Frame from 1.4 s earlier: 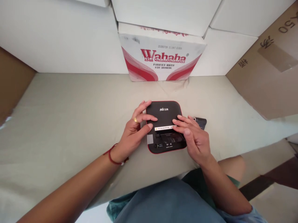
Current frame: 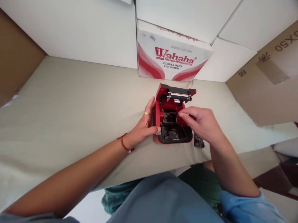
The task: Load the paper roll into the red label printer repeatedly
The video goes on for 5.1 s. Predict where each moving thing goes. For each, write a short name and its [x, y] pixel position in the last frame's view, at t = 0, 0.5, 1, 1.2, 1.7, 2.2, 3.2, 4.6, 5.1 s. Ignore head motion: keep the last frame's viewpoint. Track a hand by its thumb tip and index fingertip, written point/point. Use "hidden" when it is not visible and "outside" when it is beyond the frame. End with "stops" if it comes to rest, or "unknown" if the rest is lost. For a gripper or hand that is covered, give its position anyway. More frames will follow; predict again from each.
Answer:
thick black paper roll: [169, 117] [170, 114] [185, 124] [191, 128] [188, 146] stops
thin black paper roll: [198, 141] [198, 141] [198, 141] [198, 141] [202, 126] [186, 126] [170, 114] stops
left hand: [162, 130]/[154, 95] [164, 130]/[158, 96] [162, 128]/[157, 97] [161, 128]/[157, 97] [161, 127]/[158, 99] [161, 128]/[159, 99] [162, 128]/[159, 98] [167, 143]/[183, 142] [153, 123]/[166, 113]
right hand: [181, 114]/[176, 118] [173, 116]/[170, 113] unknown

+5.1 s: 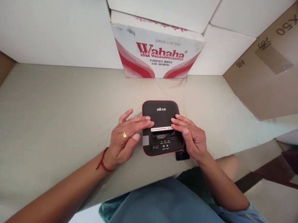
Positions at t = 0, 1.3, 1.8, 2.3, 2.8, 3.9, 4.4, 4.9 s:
thick black paper roll: [183, 153] [183, 153] [183, 153] [183, 153] [184, 131] [161, 117] [160, 122] [160, 122]
thin black paper roll: [160, 119] [160, 119] [161, 118] [213, 116] [197, 123] stops
left hand: [138, 133]/[152, 120] [149, 139]/[139, 99] [151, 140]/[145, 99] [150, 138]/[146, 100] [148, 136]/[146, 102] [150, 138]/[146, 101] [150, 136]/[145, 103] [160, 152]/[168, 148]
right hand: [182, 130]/[168, 126] [186, 138]/[173, 135] [164, 118]/[162, 119] [206, 118]/[203, 116] [181, 129]/[176, 124] [164, 117]/[160, 112] [168, 161]/[159, 147] [203, 119]/[194, 106]

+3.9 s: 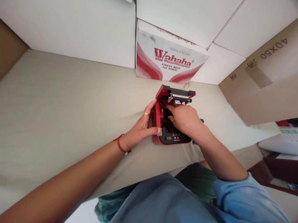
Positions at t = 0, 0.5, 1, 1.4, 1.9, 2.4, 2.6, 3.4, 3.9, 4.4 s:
thick black paper roll: [169, 115] [169, 118] [169, 118] [169, 118] [169, 118] [169, 118] [169, 118] [169, 118] [171, 115] [221, 117]
left hand: [163, 131]/[158, 99] [161, 129]/[157, 100] [171, 143]/[178, 140] [166, 147]/[179, 141] [152, 126]/[164, 123] [161, 131]/[163, 109] [163, 134]/[162, 102] [154, 119]/[151, 100] [154, 114]/[155, 106] [153, 113]/[154, 107]
right hand: [171, 115]/[167, 111] [176, 153]/[170, 140] [209, 116]/[201, 105] [208, 95]/[188, 94] [197, 128]/[184, 123] [180, 129]/[174, 128] [181, 128]/[175, 129] [186, 127]/[178, 127] [172, 117]/[170, 114] [214, 125]/[212, 116]

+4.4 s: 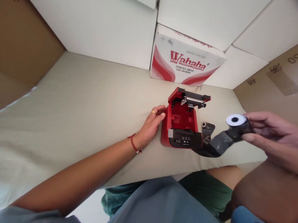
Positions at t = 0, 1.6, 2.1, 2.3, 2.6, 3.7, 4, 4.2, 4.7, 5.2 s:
thick black paper roll: [239, 124] hidden [193, 154] stops
thin black paper roll: [208, 126] [193, 120] [179, 115] [180, 117] [181, 119] stops
right hand: [231, 131]/[227, 121] [195, 126]/[188, 121] [183, 118]/[179, 114] [181, 118]/[176, 112] [188, 146]/[179, 135] [223, 105]/[195, 103] [214, 128]/[196, 121] [206, 131]/[193, 126] [201, 132]/[190, 127] [201, 144]/[189, 132]

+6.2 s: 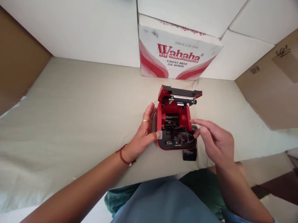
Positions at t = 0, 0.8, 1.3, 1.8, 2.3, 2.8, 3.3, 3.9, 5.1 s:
thick black paper roll: [190, 152] [190, 152] [190, 152] [207, 144] [178, 117] [173, 116] [171, 119] hidden hidden
thin black paper roll: [172, 118] [188, 120] [205, 128] stops
left hand: [161, 134]/[152, 104] [162, 132]/[158, 106] [160, 133]/[158, 106] [160, 132]/[157, 109] [154, 139]/[152, 115] [167, 150]/[174, 140] [166, 151]/[176, 147] [162, 146]/[173, 154] [156, 134]/[146, 104]
right hand: [198, 129]/[187, 125] [188, 126]/[182, 120] [203, 124]/[198, 121] [206, 146]/[199, 143] [181, 118]/[175, 111] [175, 115]/[171, 111] [212, 96]/[205, 98] [207, 116]/[189, 112] [186, 161]/[175, 149]

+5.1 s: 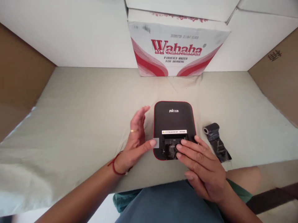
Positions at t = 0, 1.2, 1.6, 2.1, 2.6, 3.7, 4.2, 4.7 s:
red and black label printer: [175, 130] [179, 124] [179, 123] [177, 124] stops
thick black paper roll: hidden [171, 124] [170, 124] [201, 131] [188, 161] stops
thin black paper roll: [211, 129] [211, 129] [211, 129] [211, 129] [212, 131] [174, 116] [170, 119] [170, 119]
left hand: [154, 140]/[142, 108] [160, 141]/[155, 107] [161, 140]/[157, 108] [160, 139]/[158, 108] [160, 138]/[158, 107] [165, 158]/[173, 148] [165, 155]/[180, 149] [164, 156]/[175, 152]
right hand: [186, 171]/[174, 158] [181, 123]/[178, 120] [179, 124]/[174, 120] [205, 129]/[200, 125] [212, 130]/[206, 126] [177, 119]/[172, 112] [173, 120]/[168, 118] [189, 163]/[177, 155]

